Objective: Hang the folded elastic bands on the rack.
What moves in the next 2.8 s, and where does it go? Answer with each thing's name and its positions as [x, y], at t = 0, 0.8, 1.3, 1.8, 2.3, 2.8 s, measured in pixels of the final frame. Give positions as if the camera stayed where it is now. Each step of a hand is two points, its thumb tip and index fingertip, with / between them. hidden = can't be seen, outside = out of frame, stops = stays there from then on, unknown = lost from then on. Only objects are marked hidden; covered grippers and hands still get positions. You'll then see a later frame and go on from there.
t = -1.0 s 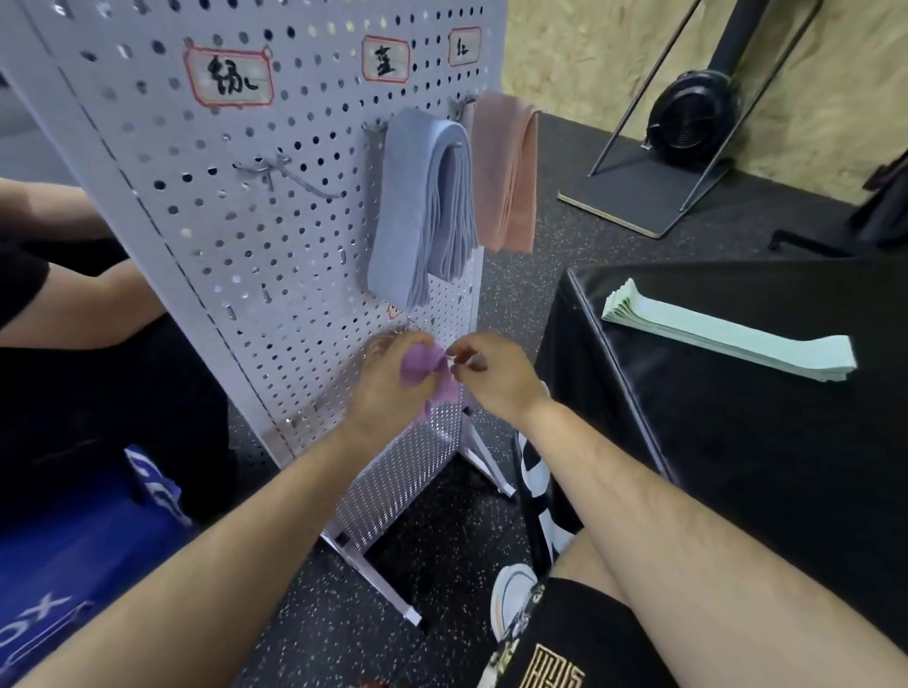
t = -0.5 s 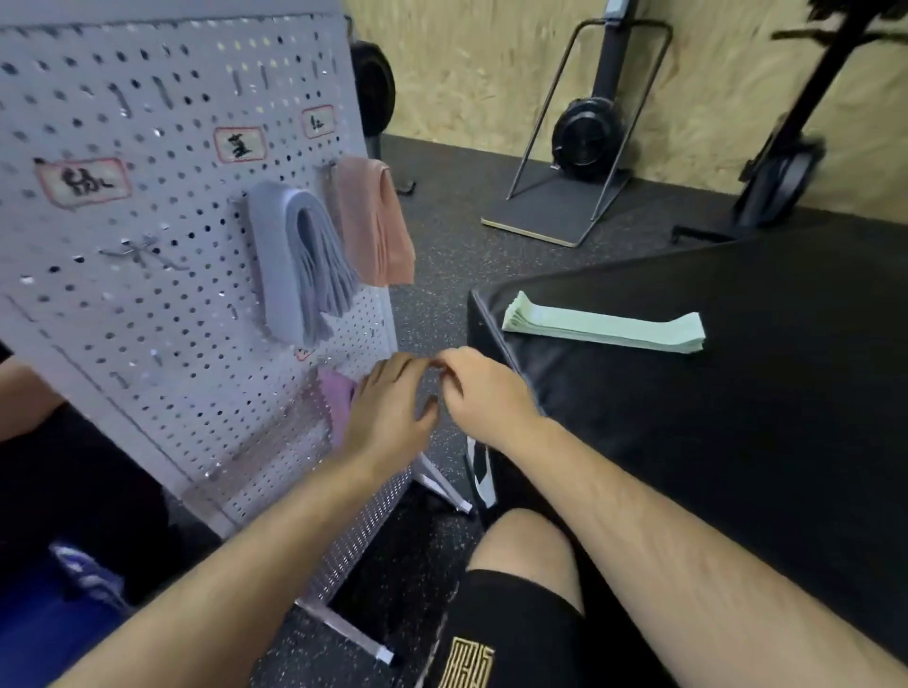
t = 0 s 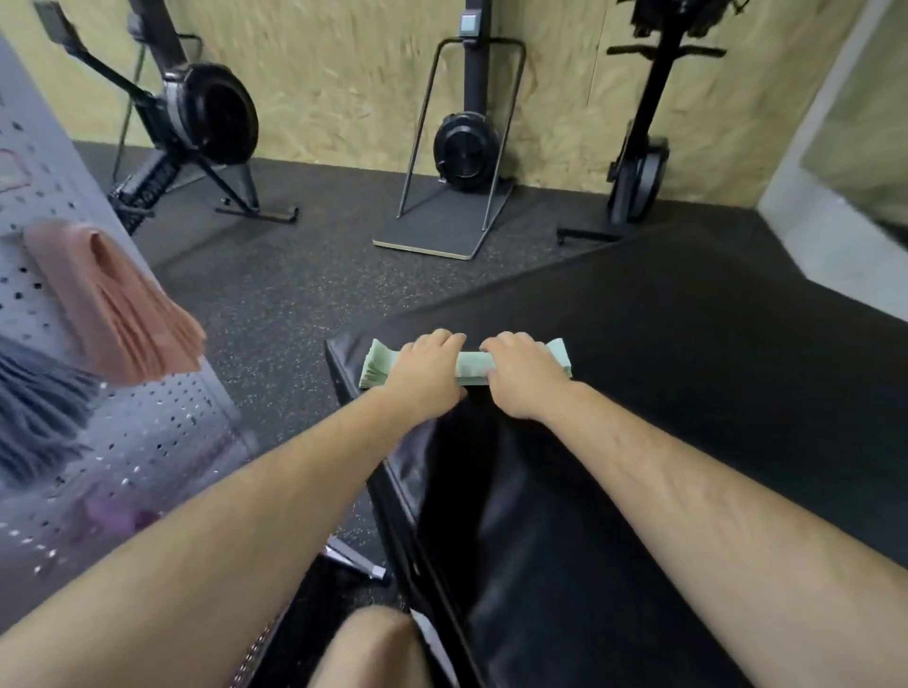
bunch of mint green elastic bands: [472, 366] [468, 375] [387, 440] outside outside outside
left hand: [464, 391]/[462, 335] [455, 365]/[451, 355] [392, 412]/[365, 332] outside outside outside
right hand: [489, 369]/[482, 346] [490, 374]/[482, 349] [420, 389]/[411, 353] outside outside outside

